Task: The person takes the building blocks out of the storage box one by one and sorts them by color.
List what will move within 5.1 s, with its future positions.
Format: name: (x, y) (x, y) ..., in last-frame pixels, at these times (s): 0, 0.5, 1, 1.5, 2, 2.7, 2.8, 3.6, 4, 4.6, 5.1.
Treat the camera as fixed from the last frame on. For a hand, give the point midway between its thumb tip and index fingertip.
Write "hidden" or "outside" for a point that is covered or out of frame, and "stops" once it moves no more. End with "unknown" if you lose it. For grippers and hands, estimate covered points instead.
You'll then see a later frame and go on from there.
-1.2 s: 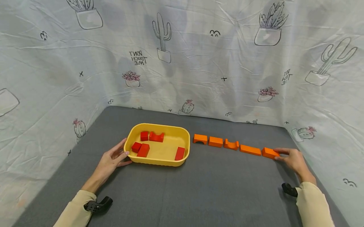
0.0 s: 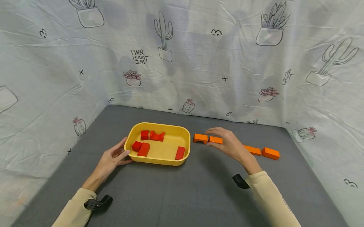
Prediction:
flat red rectangular block: (180, 153) (180, 153) (179, 154) (172, 152) (173, 145) (195, 137) (197, 138) (199, 149) stops
right hand: (205, 140) (179, 146) (176, 153) (172, 152) (173, 147) (196, 139) (198, 140) (199, 152) (198, 152) (197, 138) (173, 135)

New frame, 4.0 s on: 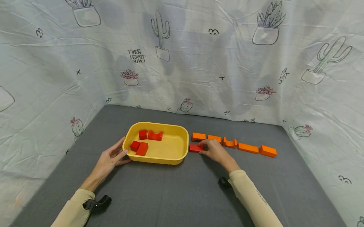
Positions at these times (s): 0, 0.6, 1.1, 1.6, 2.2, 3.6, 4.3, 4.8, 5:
red arch block: (155, 136) (155, 136) (155, 136) (155, 136) (155, 136) (181, 135) (209, 143) (213, 149) (213, 149)
right hand: (197, 151) (195, 136) (171, 133) (161, 137) (155, 139) (183, 136) (211, 144) (215, 150) (215, 150)

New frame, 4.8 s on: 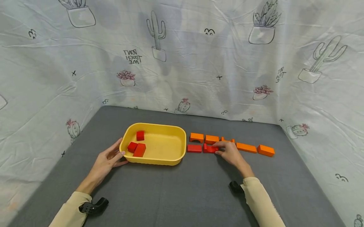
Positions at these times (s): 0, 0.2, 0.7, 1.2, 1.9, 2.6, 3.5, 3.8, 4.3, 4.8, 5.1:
right hand: (213, 150) (212, 151) (212, 151) (214, 145) (166, 147) (139, 149) (137, 151) (136, 152) (139, 152) (140, 151) (143, 152)

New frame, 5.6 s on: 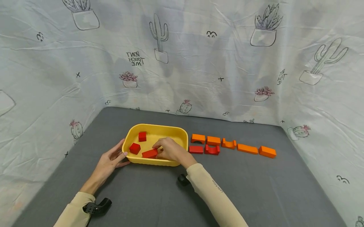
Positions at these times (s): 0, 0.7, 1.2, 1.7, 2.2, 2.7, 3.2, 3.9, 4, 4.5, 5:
thick red rectangular block: (150, 153) (172, 144) (193, 142) (220, 143) (230, 153) stops
right hand: (151, 154) (174, 143) (196, 142) (223, 144) (234, 152) (233, 153) (232, 150) (187, 145) (178, 145) (145, 146) (134, 151)

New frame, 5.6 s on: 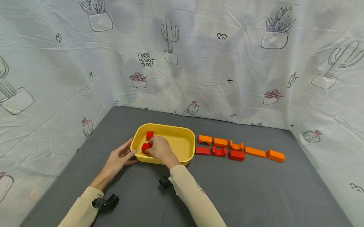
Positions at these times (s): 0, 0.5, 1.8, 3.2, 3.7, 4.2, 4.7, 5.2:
red cube: (146, 148) (156, 144) (250, 147) (248, 158) stops
right hand: (144, 149) (154, 144) (251, 149) (251, 150) (203, 139) (160, 142) (148, 138) (145, 140)

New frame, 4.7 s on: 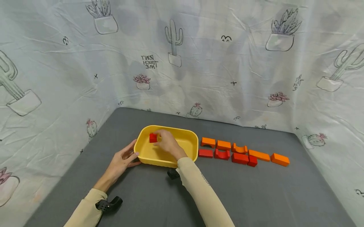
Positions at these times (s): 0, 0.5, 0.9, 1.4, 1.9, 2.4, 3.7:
red cube: (153, 137) (152, 140) (155, 140) (168, 138) (190, 137) (240, 146) (263, 162)
right hand: (151, 140) (149, 142) (153, 141) (166, 140) (189, 139) (241, 148) (265, 164)

